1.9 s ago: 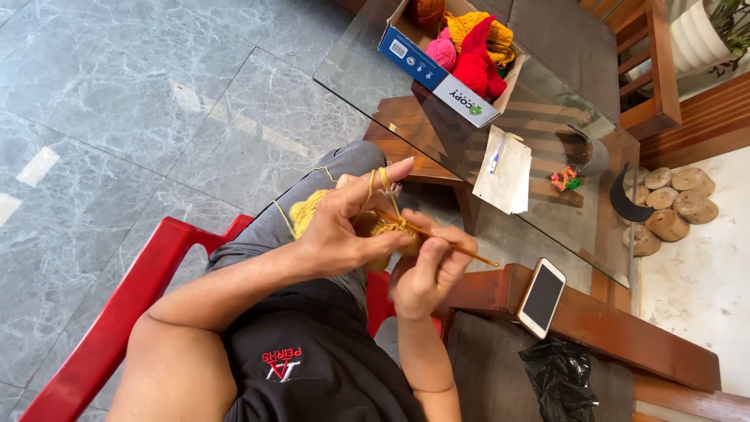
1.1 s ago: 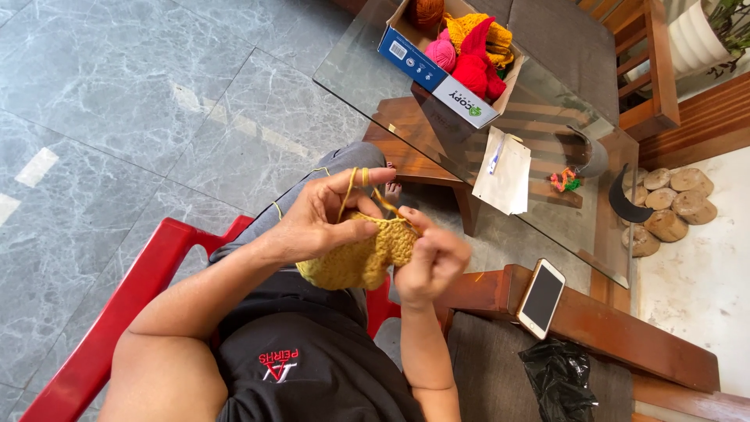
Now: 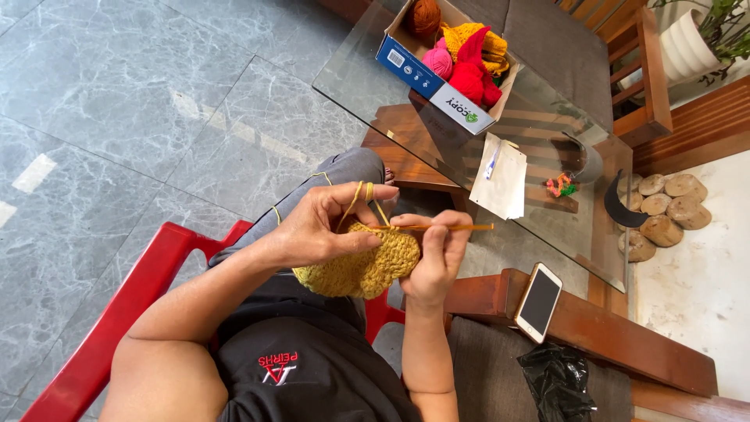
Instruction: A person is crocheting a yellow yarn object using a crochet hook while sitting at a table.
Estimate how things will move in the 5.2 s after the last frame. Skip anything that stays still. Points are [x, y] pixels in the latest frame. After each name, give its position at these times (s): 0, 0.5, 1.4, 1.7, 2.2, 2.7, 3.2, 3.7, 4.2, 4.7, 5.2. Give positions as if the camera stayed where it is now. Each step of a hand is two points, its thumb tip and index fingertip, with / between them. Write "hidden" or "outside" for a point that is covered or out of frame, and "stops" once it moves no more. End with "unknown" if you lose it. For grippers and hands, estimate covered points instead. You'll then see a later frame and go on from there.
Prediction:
yellow crocheted piece: [359, 263] [359, 260] [348, 252] [352, 254] [370, 255] [366, 258] [351, 255] [367, 256] [345, 258] [348, 263] [374, 257]
orange-gold crochet hook: [429, 227] [438, 238] [434, 258] [418, 234] [441, 232] [414, 249] [433, 263] [405, 245] [438, 269] [438, 237] [436, 223]
left hand: [381, 243]/[395, 186] [369, 233]/[392, 195] [368, 226]/[381, 176] [376, 232]/[389, 184] [352, 212]/[328, 227] [398, 236]/[375, 144] [377, 230]/[382, 155] [394, 245]/[391, 171] [358, 237]/[392, 186] [366, 237]/[388, 190] [388, 250]/[405, 180]
right hand: [440, 227]/[437, 224] [441, 239]/[439, 237] [435, 255]/[437, 257] [422, 234]/[426, 235] [450, 231]/[449, 231] [411, 252]/[422, 253] [434, 269]/[436, 264] [399, 246]/[408, 251] [436, 273]/[430, 263] [450, 239]/[447, 236] [443, 222]/[439, 223]

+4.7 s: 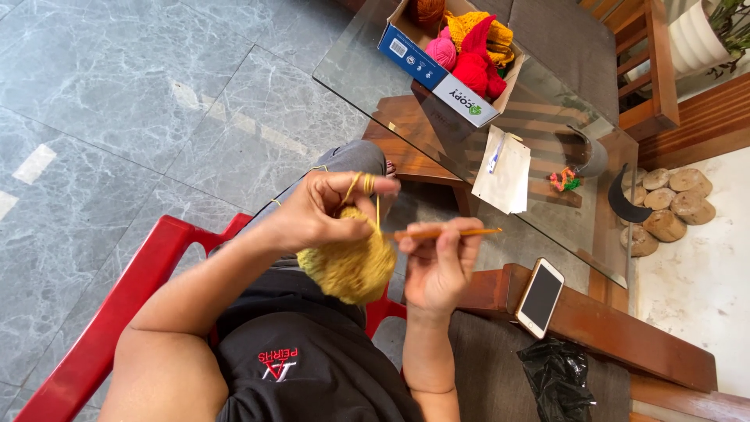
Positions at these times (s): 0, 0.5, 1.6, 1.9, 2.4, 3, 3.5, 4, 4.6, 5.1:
yellow crocheted piece: [348, 259] [375, 253] [355, 256] [357, 255] [362, 238] [355, 253] [364, 244] [350, 244] stops
orange-gold crochet hook: [441, 233] [438, 219] [423, 229] [445, 233] [390, 239] [438, 250] [431, 250] [398, 238] [402, 237] [441, 243]
left hand: [367, 232]/[390, 185] [389, 246]/[407, 174] [381, 241]/[398, 190] [376, 246]/[398, 200] [386, 223]/[390, 165] [372, 232]/[377, 207] [377, 227]/[378, 142] [387, 236]/[388, 153] [380, 228]/[385, 159] [377, 227]/[392, 171]
right hand: [452, 235]/[449, 232] [446, 217]/[442, 218] [438, 233]/[433, 229] [459, 234]/[450, 229] [382, 234]/[382, 235] [446, 250]/[446, 250] [432, 251]/[434, 247] [391, 242]/[394, 237] [399, 244]/[399, 237] [441, 247]/[443, 243]

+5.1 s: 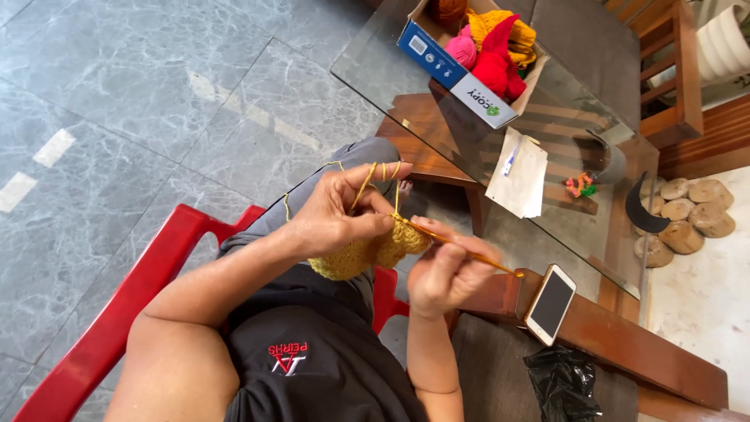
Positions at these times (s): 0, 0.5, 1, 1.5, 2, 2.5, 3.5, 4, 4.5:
yellow crocheted piece: [363, 247] [368, 250] [350, 250] [343, 257] [353, 243] [364, 253] [374, 253] [368, 233] [358, 254]
orange-gold crochet hook: [457, 245] [418, 236] [452, 259] [460, 262] [433, 225] [447, 219] [444, 229] [423, 246] [450, 230]
left hand: [393, 225]/[410, 170] [411, 226]/[406, 153] [380, 223]/[406, 178] [379, 239]/[407, 197] [406, 228]/[415, 181] [380, 212]/[386, 193] [341, 207]/[350, 209] [386, 238]/[391, 146] [385, 242]/[400, 145]
right hand: [457, 249]/[459, 245] [408, 230]/[416, 238] [451, 264]/[454, 260] [461, 268]/[468, 265] [449, 228]/[448, 228] [455, 216]/[457, 212] [460, 226]/[459, 219] [424, 243]/[422, 253] [457, 234]/[449, 231]

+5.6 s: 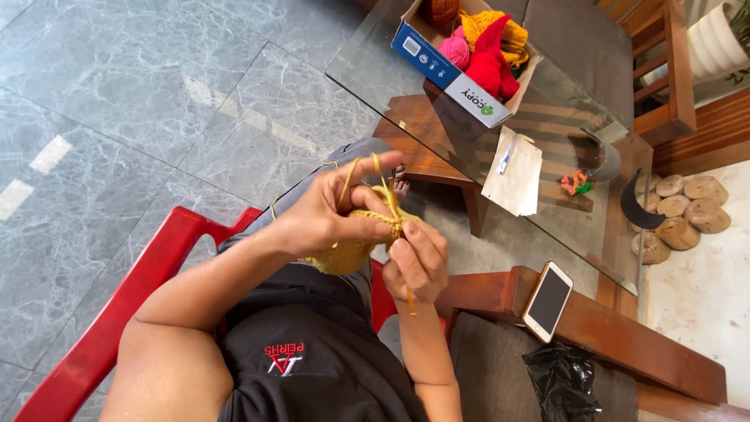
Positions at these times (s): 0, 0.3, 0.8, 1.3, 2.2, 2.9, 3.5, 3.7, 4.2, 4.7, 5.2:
yellow crocheted piece: [354, 245] [356, 245] [364, 250] [365, 250] [352, 246] [358, 250] [349, 253] [368, 249] [388, 264] [383, 258] [370, 259]
orange-gold crochet hook: [402, 249] [453, 258] [454, 226] [449, 230] [450, 256] [428, 258] [453, 251] [429, 242] [454, 241] [455, 246] [438, 241]
left hand: [390, 233]/[400, 156] [381, 222]/[394, 188] [372, 205]/[374, 200] [390, 235]/[384, 128] [378, 228]/[389, 143] [378, 229]/[403, 164] [378, 239]/[404, 180] [399, 244]/[407, 162] [341, 192]/[338, 213] [390, 250]/[397, 137] [394, 249]/[394, 143]
right hand: [394, 247]/[393, 245] [458, 258]/[453, 255] [460, 226]/[452, 225] [456, 234]/[450, 230] [456, 261]/[451, 256] [428, 265]/[423, 257] [456, 259]/[451, 251] [431, 245]/[431, 242] [470, 239]/[463, 238] [457, 250]/[460, 245] [457, 254]/[459, 252]

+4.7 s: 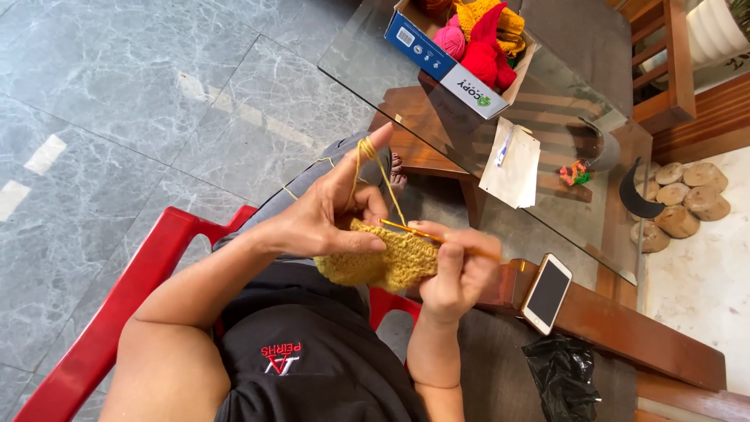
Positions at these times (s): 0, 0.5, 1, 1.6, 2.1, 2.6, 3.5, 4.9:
yellow crocheted piece: [377, 256] [365, 257] [364, 247] [366, 248] [357, 245] [363, 244] [375, 259] [365, 238]
orange-gold crochet hook: [450, 243] [434, 237] [426, 234] [455, 237] [430, 257] [460, 248] [435, 226] [415, 258]
left hand: [384, 248]/[389, 132] [388, 247]/[387, 138] [389, 237]/[372, 129] [380, 225]/[375, 132] [379, 222]/[380, 143] [381, 224]/[384, 146] [368, 256]/[408, 154] [385, 216]/[391, 161]
right hand: [452, 246]/[455, 241] [452, 251]/[455, 248] [429, 236]/[421, 238] [467, 241]/[458, 235] [425, 260]/[423, 252] [460, 252]/[459, 245] [448, 226]/[445, 222] [408, 244]/[411, 249]

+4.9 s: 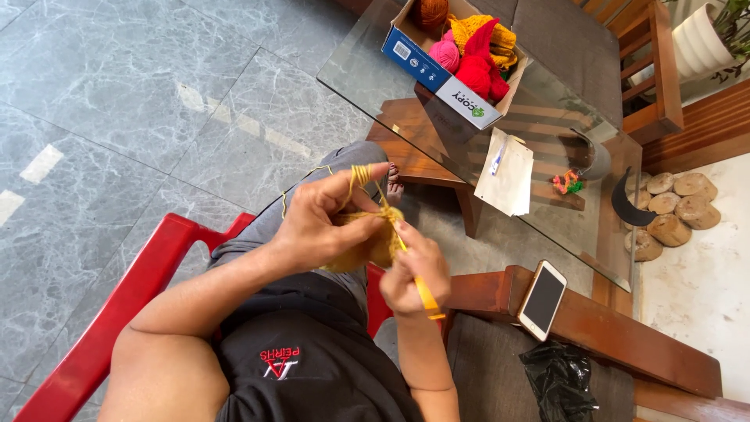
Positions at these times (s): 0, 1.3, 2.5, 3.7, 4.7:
yellow crocheted piece: [363, 244] [359, 259] [356, 249] stops
orange-gold crochet hook: [411, 264] [431, 241] [406, 243] [412, 247] [415, 232]
left hand: [382, 223]/[388, 170] [346, 218]/[381, 209] [385, 239]/[386, 152] [385, 236]/[400, 172] [385, 234]/[395, 177]
right hand: [405, 250]/[408, 255] [447, 238]/[444, 236] [400, 248]/[402, 248] [408, 254]/[409, 251] [423, 237]/[424, 236]

